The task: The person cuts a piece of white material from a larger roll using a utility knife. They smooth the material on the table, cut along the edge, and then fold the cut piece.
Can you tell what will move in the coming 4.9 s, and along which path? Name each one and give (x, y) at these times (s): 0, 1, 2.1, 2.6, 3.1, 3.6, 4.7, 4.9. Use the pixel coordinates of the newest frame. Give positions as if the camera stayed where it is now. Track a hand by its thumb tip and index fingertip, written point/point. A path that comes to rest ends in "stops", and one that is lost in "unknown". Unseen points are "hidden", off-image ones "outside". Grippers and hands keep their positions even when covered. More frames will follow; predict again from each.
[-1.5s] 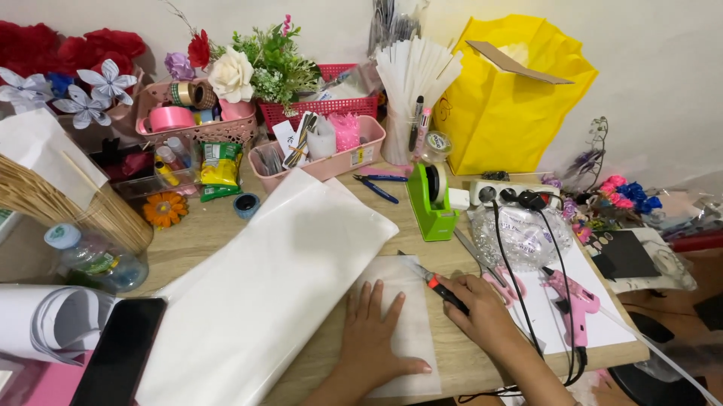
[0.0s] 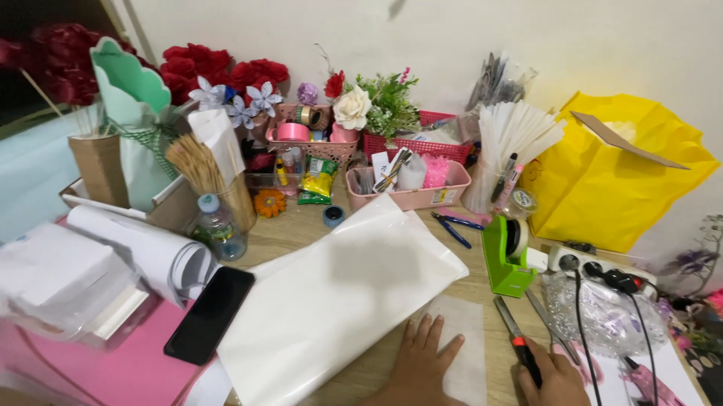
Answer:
black and orange utility knife: (521, 346) (530, 359) stops
translucent white sheet piece: hidden hidden (475, 291) (479, 192) (450, 224) stops
translucent white sheet piece: (452, 350) (452, 363) (425, 363) (432, 348) (434, 342) (429, 354) (434, 373) (442, 379)
left hand: outside/(461, 337) outside/(455, 341) (442, 399)/(429, 340) (414, 371)/(429, 343) (428, 374)/(430, 339) (436, 392)/(429, 339) outside/(437, 360) (439, 397)/(429, 351)
right hand: (521, 368)/(528, 335) outside/(487, 378) (509, 294)/(502, 283) (521, 184)/(521, 175) (449, 262)/(442, 250) (453, 267)/(440, 234) outside outside

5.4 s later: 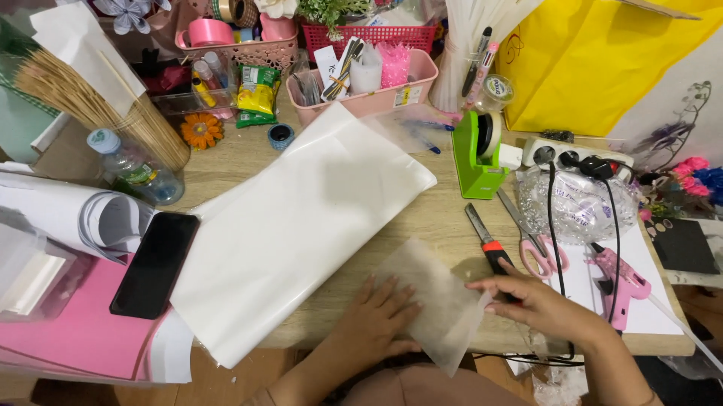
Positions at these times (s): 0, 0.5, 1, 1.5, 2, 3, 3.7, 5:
translucent white sheet piece: (435, 304) (429, 297) (431, 289) (430, 289) (423, 281) stops
left hand: (419, 350)/(419, 305) (460, 389)/(452, 302) (465, 389)/(452, 333) (410, 308)/(401, 283) (409, 306)/(397, 275) (404, 301)/(394, 276) (396, 292)/(394, 270) (396, 299)/(394, 285)
right hand: (489, 311)/(468, 289) (459, 275)/(438, 257) (428, 254)/(409, 247) (427, 259)/(407, 234) (423, 318)/(422, 286) (425, 311)/(424, 286) (424, 313)/(423, 288) (418, 317)/(422, 290)

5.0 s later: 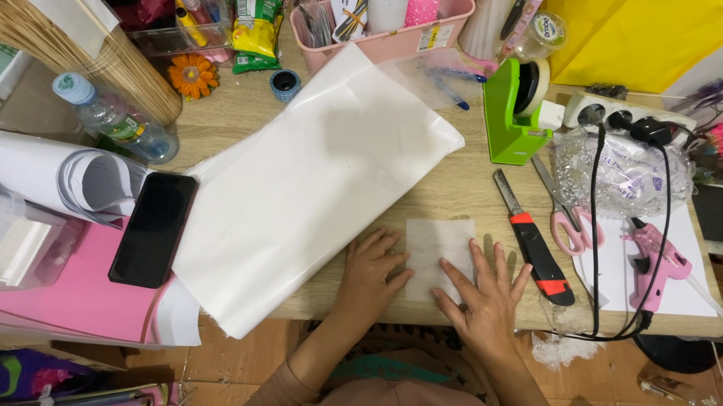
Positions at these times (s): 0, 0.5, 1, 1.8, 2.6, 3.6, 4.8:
black and orange utility knife: (528, 236) (528, 236) (528, 236) (528, 236) (528, 236) (528, 236) (532, 379)
translucent white sheet piece: (439, 259) (440, 260) (441, 260) (441, 262) (438, 260) (452, 251) (446, 254)
left hand: (412, 271)/(411, 257) (412, 272)/(410, 257) (411, 268)/(407, 251) (411, 262)/(418, 246) (392, 261)/(399, 234) (444, 257)/(438, 222) (449, 263)/(448, 229)
right hand: (435, 291)/(442, 263) (435, 293)/(442, 263) (435, 291)/(441, 264) (433, 292)/(440, 264) (434, 293)/(440, 265) (443, 290)/(442, 265) (547, 404)/(530, 361)

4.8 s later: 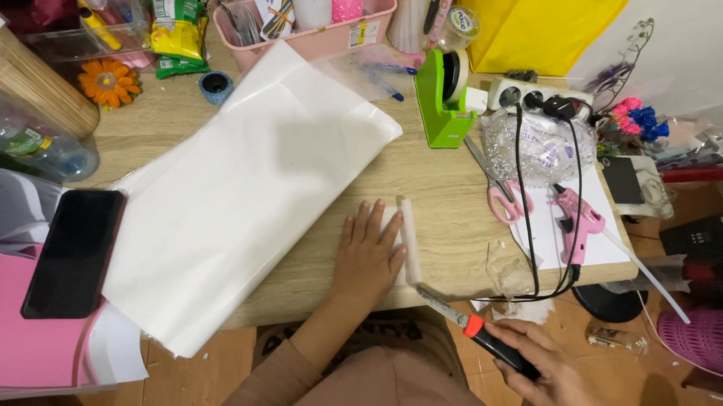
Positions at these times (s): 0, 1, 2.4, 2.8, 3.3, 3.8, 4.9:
black and orange utility knife: (479, 332) (470, 338) (476, 336) (470, 335) (460, 322) (442, 322) (439, 313)
left hand: (403, 248)/(399, 215) (405, 248)/(404, 216) (401, 249)/(403, 217) (408, 249)/(408, 219) (416, 256)/(408, 218) (422, 266)/(409, 218) (422, 264)/(409, 219)
right hand: (505, 365)/(486, 328) (487, 377)/(479, 331) (495, 375)/(488, 331) (487, 369)/(481, 327) (470, 357)/(471, 316) (442, 356)/(447, 314) (437, 345)/(446, 306)

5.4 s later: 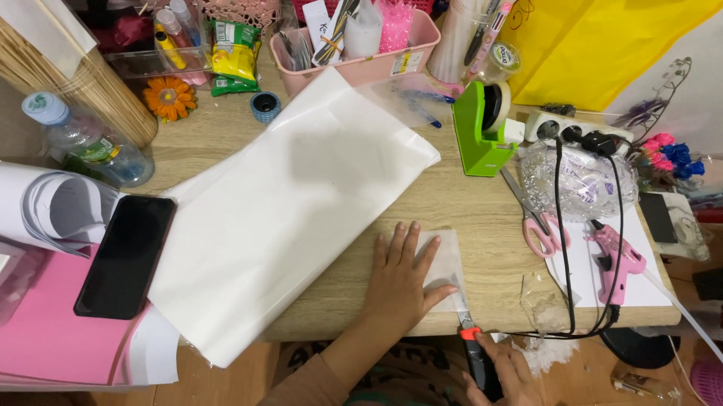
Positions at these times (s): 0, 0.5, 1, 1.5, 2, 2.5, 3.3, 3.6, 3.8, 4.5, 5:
black and orange utility knife: (471, 342) (472, 342) (472, 342) (477, 340) (482, 332) (499, 344) (499, 313) (511, 317) (508, 308) (505, 295) (511, 293)
right hand: (469, 371)/(480, 335) (469, 370)/(482, 335) (470, 370)/(481, 336) (473, 377)/(482, 333) (470, 369)/(478, 328) (493, 384)/(498, 340) (488, 349)/(484, 309) (504, 360)/(503, 319) (501, 349)/(499, 312) (498, 337)/(494, 298) (503, 332)/(496, 296)

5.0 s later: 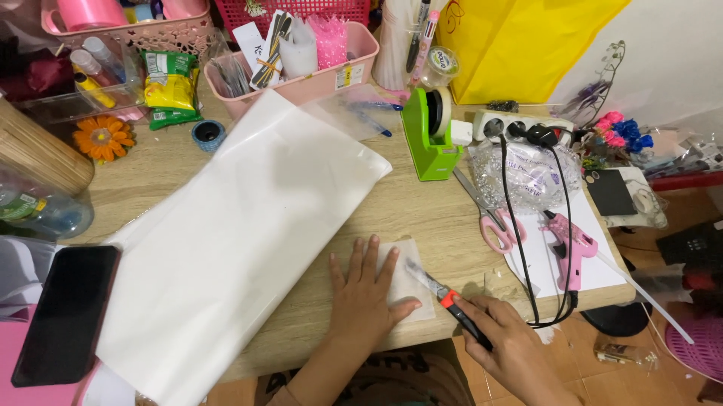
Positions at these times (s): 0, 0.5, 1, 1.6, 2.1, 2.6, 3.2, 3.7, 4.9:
black and orange utility knife: (453, 306) (445, 293) (449, 293) (439, 276) (458, 255) (435, 237) (426, 249) stops
translucent white sheet piece: (407, 280) (406, 280) (406, 281) (405, 282) (405, 281) (404, 283) (399, 274) (395, 265) (364, 270)
left hand: (418, 303)/(394, 249) (418, 304)/(394, 248) (418, 304)/(394, 249) (417, 305)/(393, 249) (418, 302)/(393, 249) (417, 301)/(392, 249) (409, 302)/(391, 245) (386, 314)/(352, 238) (357, 271)/(353, 234)
right hand: (469, 334)/(458, 299) (455, 321)/(449, 286) (457, 319)/(454, 286) (448, 302)/(444, 271) (463, 283)/(468, 248) (437, 254)/(446, 220) (408, 261)/(403, 228) (424, 248)/(422, 210) (386, 267)/(375, 221)

